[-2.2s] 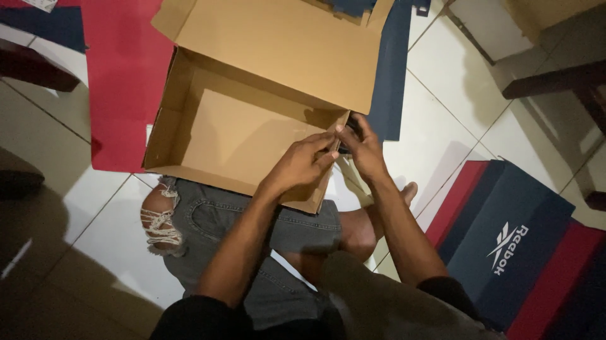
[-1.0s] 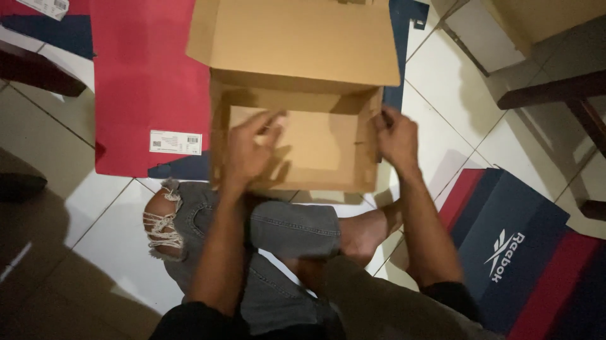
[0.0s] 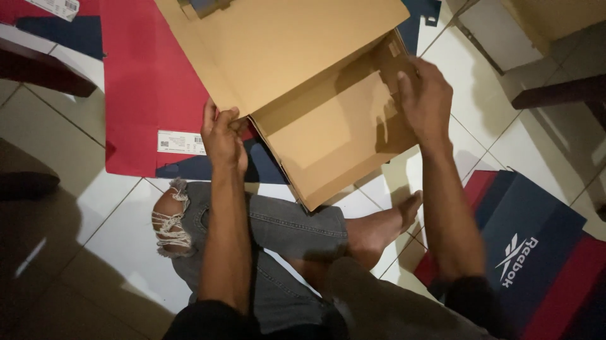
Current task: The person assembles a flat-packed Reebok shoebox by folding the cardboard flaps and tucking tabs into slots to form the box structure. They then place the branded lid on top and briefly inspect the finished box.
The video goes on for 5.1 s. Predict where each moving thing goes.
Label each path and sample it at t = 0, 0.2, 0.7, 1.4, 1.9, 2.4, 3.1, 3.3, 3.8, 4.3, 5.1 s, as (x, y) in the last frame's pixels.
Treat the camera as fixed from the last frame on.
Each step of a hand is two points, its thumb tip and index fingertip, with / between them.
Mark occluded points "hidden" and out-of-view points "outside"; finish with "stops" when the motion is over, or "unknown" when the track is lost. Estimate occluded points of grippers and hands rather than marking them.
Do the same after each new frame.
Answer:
open cardboard Reebok shoebox with brown interior: (317, 83) (318, 81) (318, 85) (316, 74) (340, 67) (343, 64) (304, 39) (300, 48) (310, 47) (320, 45) (326, 48)
left hand: (236, 111)/(225, 92) (233, 111)/(213, 89) (231, 117)/(221, 101) (289, 152)/(283, 139) (343, 188)/(348, 184) (250, 120)/(243, 112) (264, 154)/(249, 158) (306, 159)/(284, 169) (317, 150)/(314, 159) (307, 165)/(301, 154) (312, 185)/(307, 161)
right hand: (403, 72)/(407, 58) (385, 102)/(388, 94) (377, 166)/(392, 190) (410, 105)/(425, 91) (367, 150)/(389, 140) (363, 137)/(372, 137) (402, 68)/(404, 62) (401, 55)/(417, 26) (343, 167)/(343, 142) (354, 172)/(360, 168) (358, 178)/(360, 172)

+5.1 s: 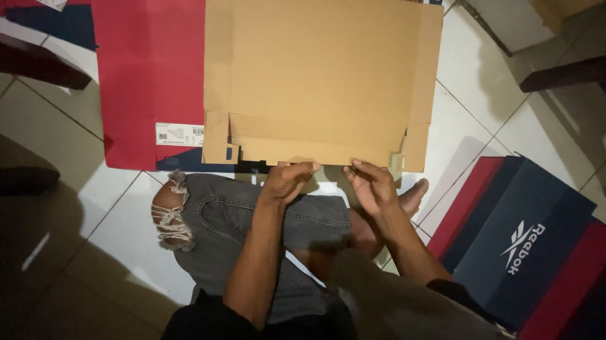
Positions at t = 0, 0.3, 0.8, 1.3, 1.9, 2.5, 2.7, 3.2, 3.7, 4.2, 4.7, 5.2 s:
open cardboard Reebok shoebox with brown interior: (322, 33) (323, 32) (323, 28) (321, 28) (336, 30) (348, 29) (351, 29) (358, 36) (361, 38) (359, 40) (356, 40) (353, 40)
left hand: (312, 175)/(306, 151) (310, 181)/(303, 149) (306, 139)/(306, 136) (313, 167)/(311, 138) (244, 134)/(234, 117) (263, 140)/(251, 108) (276, 148)/(263, 123) (293, 157)/(285, 132) (301, 155)/(288, 123) (301, 163)/(287, 124) (308, 165)/(299, 146) (305, 161)/(296, 147)
right hand: (357, 166)/(359, 161) (367, 167)/(369, 151) (359, 138)/(356, 148) (368, 129)/(351, 141) (372, 150)/(371, 148) (377, 149)/(379, 146) (362, 156)/(367, 153) (328, 158)/(334, 146) (326, 162)/(333, 146) (322, 167)/(329, 154) (330, 154)/(335, 150) (347, 158)/(336, 158)

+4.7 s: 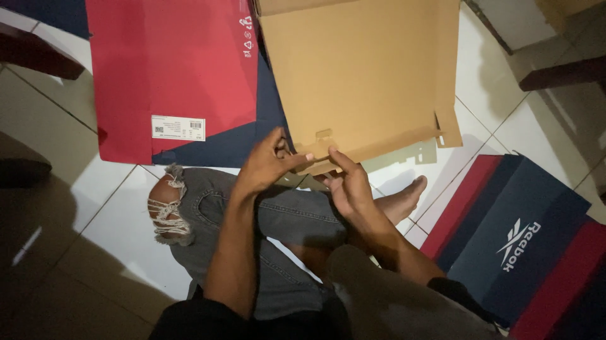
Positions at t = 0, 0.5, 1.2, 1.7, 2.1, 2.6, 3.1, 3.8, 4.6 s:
open cardboard Reebok shoebox with brown interior: (358, 33) (355, 33) (356, 35) (356, 37) (360, 32) (354, 33) (342, 34) (339, 32) (337, 35)
left hand: (307, 159)/(298, 140) (304, 155)/(296, 141) (296, 143)/(296, 131) (298, 155)/(295, 127) (298, 151)/(267, 99) (300, 159)/(295, 150) (267, 152)/(262, 142) (265, 153)/(263, 146) (262, 148)/(254, 143)
right hand: (330, 149)/(334, 144) (346, 153)/(335, 153) (338, 141)/(335, 144) (349, 134)/(335, 141) (355, 122)/(334, 133) (349, 126)/(325, 133) (342, 138)/(350, 142) (405, 111)/(406, 108) (393, 132)/(398, 103)

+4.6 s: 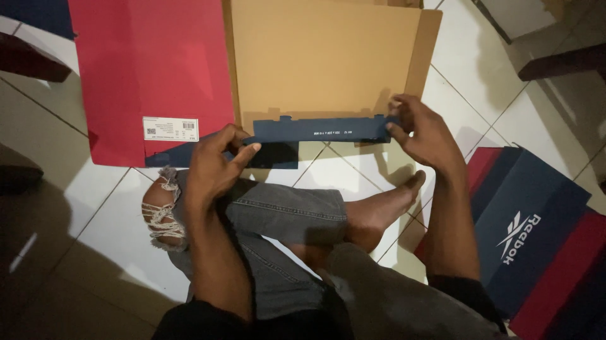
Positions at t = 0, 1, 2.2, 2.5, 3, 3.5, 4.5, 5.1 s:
open cardboard Reebok shoebox with brown interior: (329, 28) (331, 30) (340, 50) (354, 62) (379, 89) stops
left hand: (257, 147)/(248, 143) (257, 142)/(247, 128) (260, 143)/(271, 159) (264, 147)/(273, 169) (279, 159)/(283, 185) (280, 157)/(285, 182) (276, 151)/(276, 152) (263, 135)/(276, 150)
right hand: (390, 127)/(394, 97) (388, 122)/(396, 113) (369, 156)/(394, 151) (363, 138)/(363, 131) (289, 158)/(288, 152) (291, 160)/(288, 150) (294, 160)/(295, 147) (283, 171)/(284, 147)

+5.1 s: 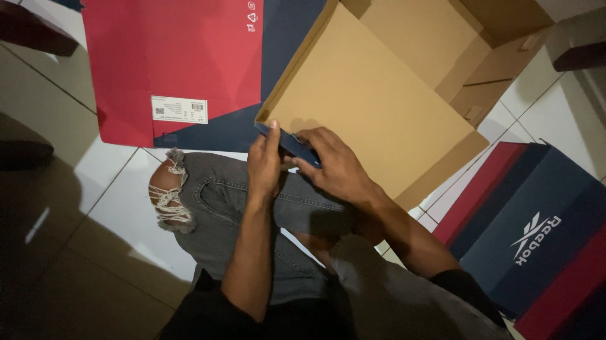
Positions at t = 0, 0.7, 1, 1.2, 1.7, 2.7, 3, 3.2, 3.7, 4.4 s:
open cardboard Reebok shoebox with brown interior: (405, 74) (401, 78) (401, 78) (401, 79) (404, 78) (356, 55) (360, 43) (363, 46) (369, 44) (370, 42)
left hand: (275, 123)/(288, 139) (266, 133)/(268, 149) (263, 129)/(270, 153) (266, 132)/(262, 148) (270, 129)/(258, 104) (233, 108)/(235, 103) (260, 109)/(253, 98) (259, 106)/(255, 98) (287, 129)/(279, 131) (286, 126)/(283, 140)
right hand: (294, 161)/(296, 136) (293, 163)/(291, 152) (296, 165)/(292, 152) (294, 161)/(294, 155) (294, 156)/(290, 148) (297, 178)/(296, 157) (299, 189)/(296, 145) (321, 183)/(320, 163) (312, 155)/(308, 138) (304, 133)/(295, 120)

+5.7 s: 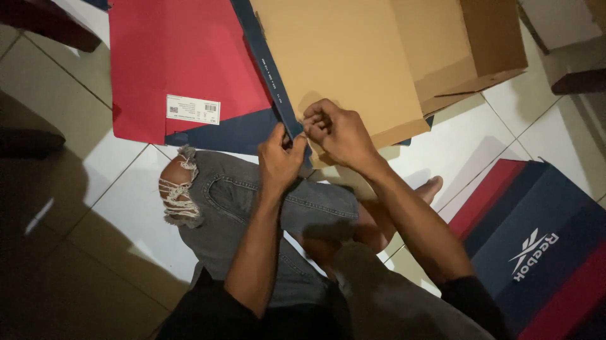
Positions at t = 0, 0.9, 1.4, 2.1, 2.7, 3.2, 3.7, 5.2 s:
open cardboard Reebok shoebox with brown interior: (388, 52) (389, 54) (389, 57) (393, 56) (394, 53) (397, 45) (398, 27) (400, 11)
left hand: (300, 135)/(294, 138) (298, 133)/(297, 142) (298, 135)/(296, 142) (302, 140)/(300, 147) (301, 132)/(299, 140) (288, 117)/(297, 122) (298, 82)/(292, 86) (292, 104)/(283, 81)
right hand: (309, 130)/(307, 115) (310, 135)/(305, 118) (310, 136)/(307, 118) (310, 138)/(311, 133) (310, 130)/(305, 124) (307, 121)/(307, 112) (297, 124)/(293, 97) (312, 128)/(291, 106)

